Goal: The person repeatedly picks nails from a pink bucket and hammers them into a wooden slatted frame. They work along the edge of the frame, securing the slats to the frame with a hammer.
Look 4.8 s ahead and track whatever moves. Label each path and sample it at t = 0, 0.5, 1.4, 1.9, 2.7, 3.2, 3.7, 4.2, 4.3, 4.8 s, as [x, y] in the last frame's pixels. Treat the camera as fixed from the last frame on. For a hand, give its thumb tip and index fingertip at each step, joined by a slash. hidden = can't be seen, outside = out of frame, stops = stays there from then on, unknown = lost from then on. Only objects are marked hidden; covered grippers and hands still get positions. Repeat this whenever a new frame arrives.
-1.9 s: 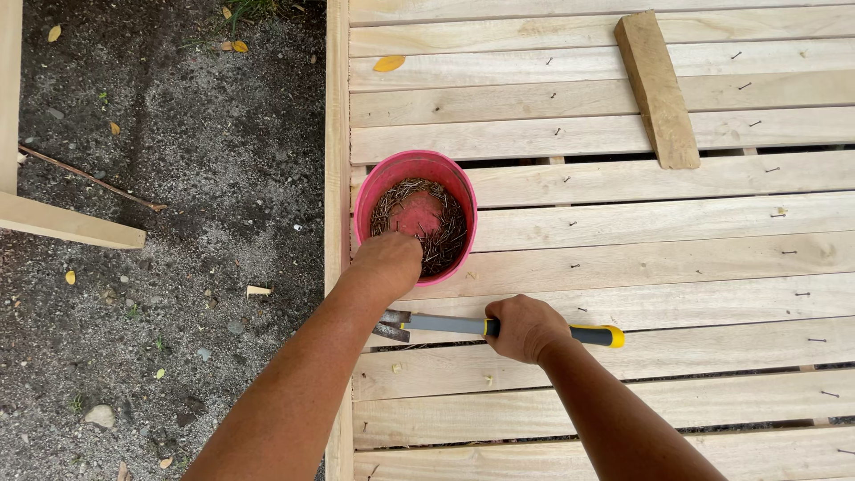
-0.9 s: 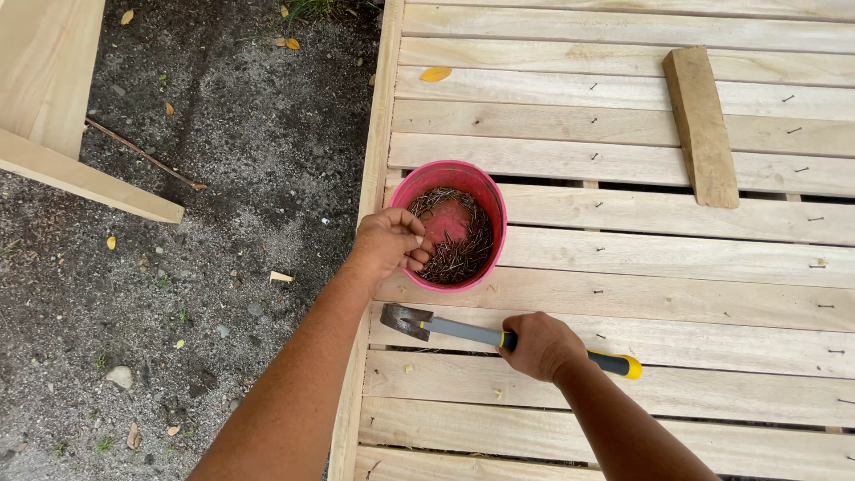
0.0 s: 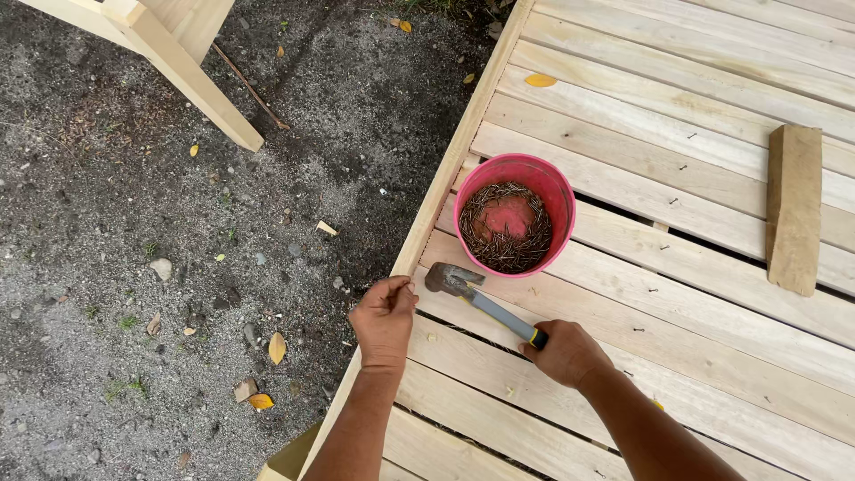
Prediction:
claw hammer with grey and yellow handle: [529, 333] [529, 319] [518, 323] [518, 327] [508, 329] [509, 334] [495, 337] stops
small metal nail: [412, 285] [430, 298] [415, 276] [412, 276] [413, 279] [403, 300] stops
left hand: [410, 287]/[411, 281] [430, 301]/[429, 295] [416, 276]/[410, 274] [414, 277]/[406, 275] [420, 283]/[408, 278] [440, 326]/[421, 294] [443, 323]/[425, 299] [442, 321]/[425, 291] stops
right hand: [521, 347]/[535, 348] [522, 342]/[549, 346] [505, 345]/[522, 349] [506, 349]/[522, 349] [500, 350]/[520, 356] [498, 357]/[514, 359] [489, 363]/[505, 365] stops

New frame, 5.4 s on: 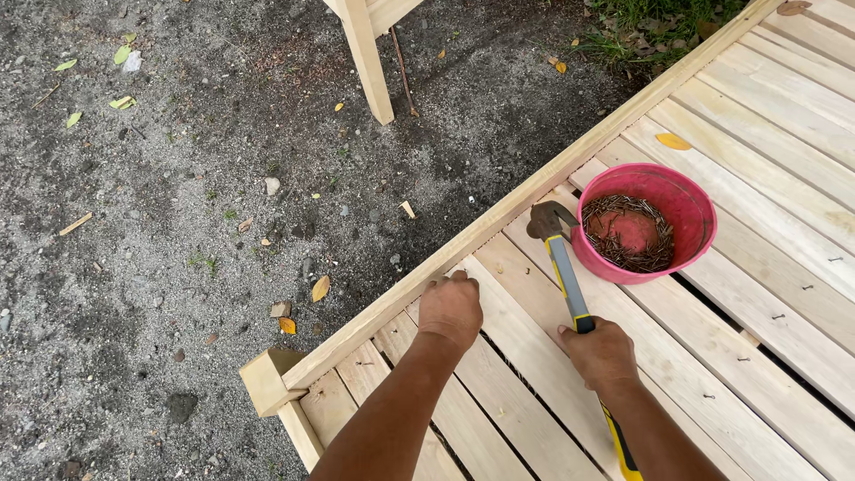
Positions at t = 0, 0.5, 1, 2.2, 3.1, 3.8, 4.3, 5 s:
claw hammer with grey and yellow handle: [578, 307] [591, 297] [592, 319] [590, 315] [572, 338] [552, 344] stops
small metal nail: hidden hidden hidden [622, 233] [481, 270] [495, 254] [490, 250] [487, 255]
left hand: [466, 302]/[470, 300] [573, 219]/[585, 208] [621, 263]/[619, 260] [625, 232]/[634, 213] [475, 275]/[477, 270] [491, 256]/[490, 250] [488, 256]/[488, 250] [489, 262]/[480, 247]
right hand: [561, 329]/[576, 341] [589, 317]/[599, 319] [593, 325]/[603, 325] [592, 327]/[603, 323] [551, 358]/[574, 379] [529, 363]/[547, 387] [532, 365]/[551, 390] [535, 359]/[550, 375]

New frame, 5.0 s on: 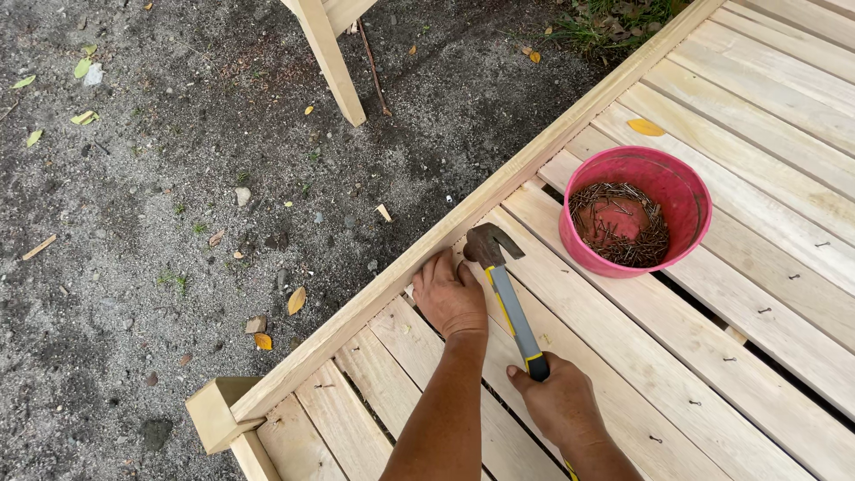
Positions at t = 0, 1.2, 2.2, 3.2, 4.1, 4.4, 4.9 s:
claw hammer with grey and yellow handle: [530, 350] [503, 358] [488, 349] [475, 357] [495, 355] [495, 363] [521, 350]
small metal nail: [458, 259] [428, 276] stops
left hand: [460, 266]/[449, 251] [472, 319]/[475, 278] [454, 334]/[458, 295] [444, 327]/[463, 300] [452, 324]/[462, 298] [450, 323]/[460, 298] [446, 317]/[459, 296]
right hand: [511, 369]/[528, 384] [479, 372]/[491, 388] [460, 368]/[469, 382] [444, 367]/[456, 385] [469, 379]/[480, 388] [476, 385]/[485, 394] [503, 372]/[512, 376]

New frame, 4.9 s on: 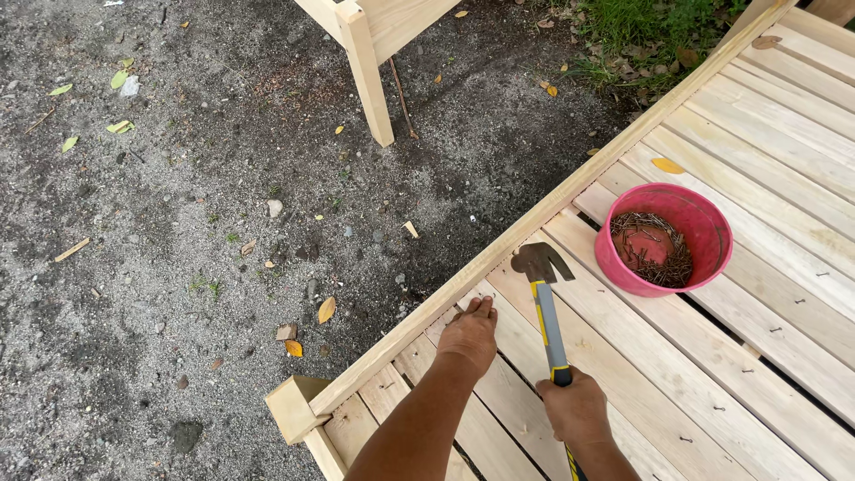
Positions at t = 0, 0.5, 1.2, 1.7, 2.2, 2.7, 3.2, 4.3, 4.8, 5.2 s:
claw hammer with grey and yellow handle: [557, 361] [650, 340] [671, 355] [670, 358] [671, 357] [669, 357] [657, 348] [597, 351] [602, 348] [597, 336]
small metal nail: hidden hidden hidden hidden hidden [655, 267] [521, 248] [527, 248] stops
left hand: [482, 329]/[492, 310] [531, 274]/[550, 259] [645, 270]/[644, 268] [648, 273]/[649, 269] [649, 256]/[659, 256] [659, 270]/[655, 266] [522, 251]/[523, 243] [527, 250]/[525, 249] stops
right hand: [541, 380]/[548, 385] [656, 363]/[658, 360] [648, 368]/[678, 326] [646, 368]/[674, 328] [644, 366]/[674, 328] [644, 365]/[673, 326] [644, 360]/[660, 341] [578, 363]/[587, 375] [581, 356]/[593, 374] [579, 345]/[594, 354]

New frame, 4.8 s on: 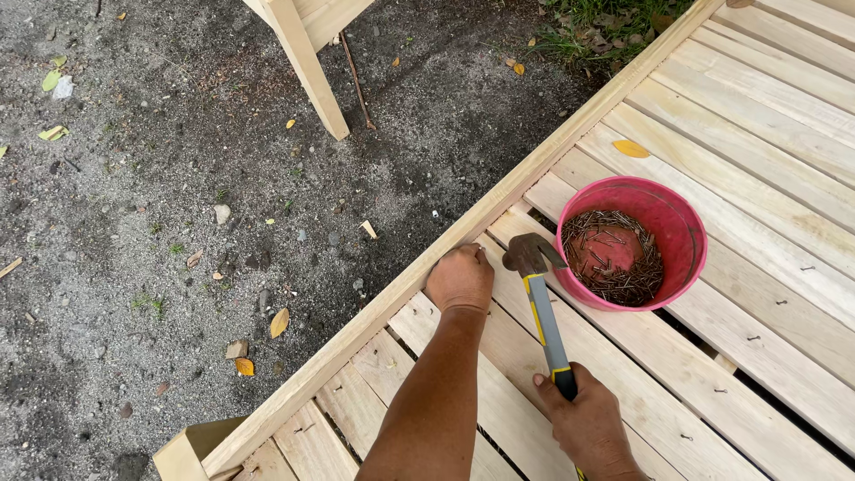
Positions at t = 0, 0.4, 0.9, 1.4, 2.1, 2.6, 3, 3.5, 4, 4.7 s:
claw hammer with grey and yellow handle: [558, 363] [551, 352] [547, 344] [559, 361] [547, 370] [547, 372] [546, 369] [555, 361] [545, 339] [544, 347]
small metal nail: [480, 249] [481, 249] [478, 249] [468, 274] [482, 253] [483, 247] hidden hidden hidden hidden
left hand: [478, 252]/[476, 257] [479, 251]/[478, 253] [478, 251]/[475, 258] [469, 298]/[475, 283] [483, 259]/[482, 250] [482, 248]/[477, 253] [483, 264]/[470, 239] [481, 323]/[485, 278] [487, 322]/[487, 277] [490, 319]/[488, 277]
right hand: [535, 375]/[550, 394] [531, 364]/[550, 372] [530, 363]/[551, 371] [537, 378]/[551, 392] [530, 387]/[549, 391] [531, 390]/[550, 392] [530, 386]/[546, 389] [535, 375]/[556, 385] [530, 355]/[551, 363] [528, 364]/[545, 368]

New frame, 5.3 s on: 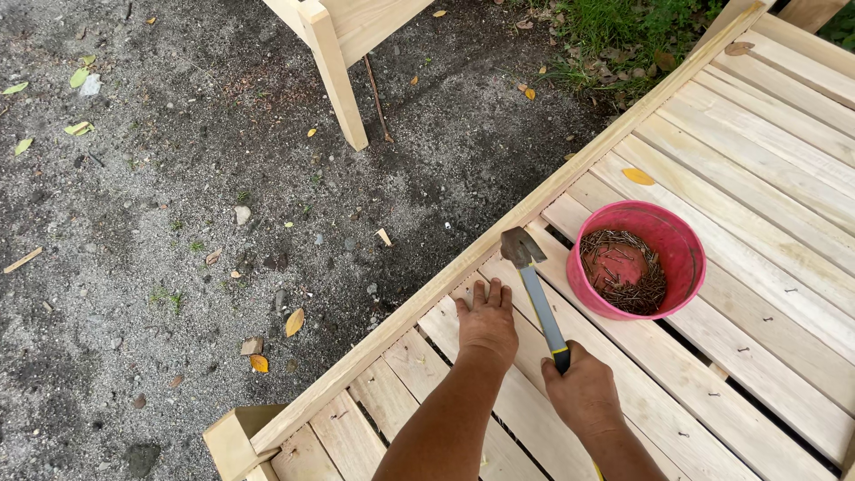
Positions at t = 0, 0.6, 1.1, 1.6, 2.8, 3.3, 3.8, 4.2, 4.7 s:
claw hammer with grey and yellow handle: [556, 343] [552, 336] [565, 351] [637, 336] [623, 305] [619, 269] [619, 277] [619, 272] [630, 301]
pink bucket of nails: [636, 259] [636, 259] [636, 259] [689, 255] [716, 257] stops
small metal nail: hidden hidden hidden hidden hidden hidden hidden [715, 258] [560, 231]
left hand: [503, 325]/[503, 284] [503, 324]/[504, 285] [497, 322]/[502, 285] [494, 325]/[497, 289] [692, 293]/[697, 284] [716, 262]/[721, 260] [690, 259]/[700, 234] [706, 257]/[713, 253] [559, 235]/[560, 230]
right hand: [544, 362]/[562, 355] [542, 362]/[557, 365] [554, 369]/[569, 369] [625, 353]/[640, 354] [612, 336]/[622, 337] [615, 318]/[629, 319] [612, 331]/[630, 332] [612, 320]/[628, 325] [614, 310]/[636, 319]

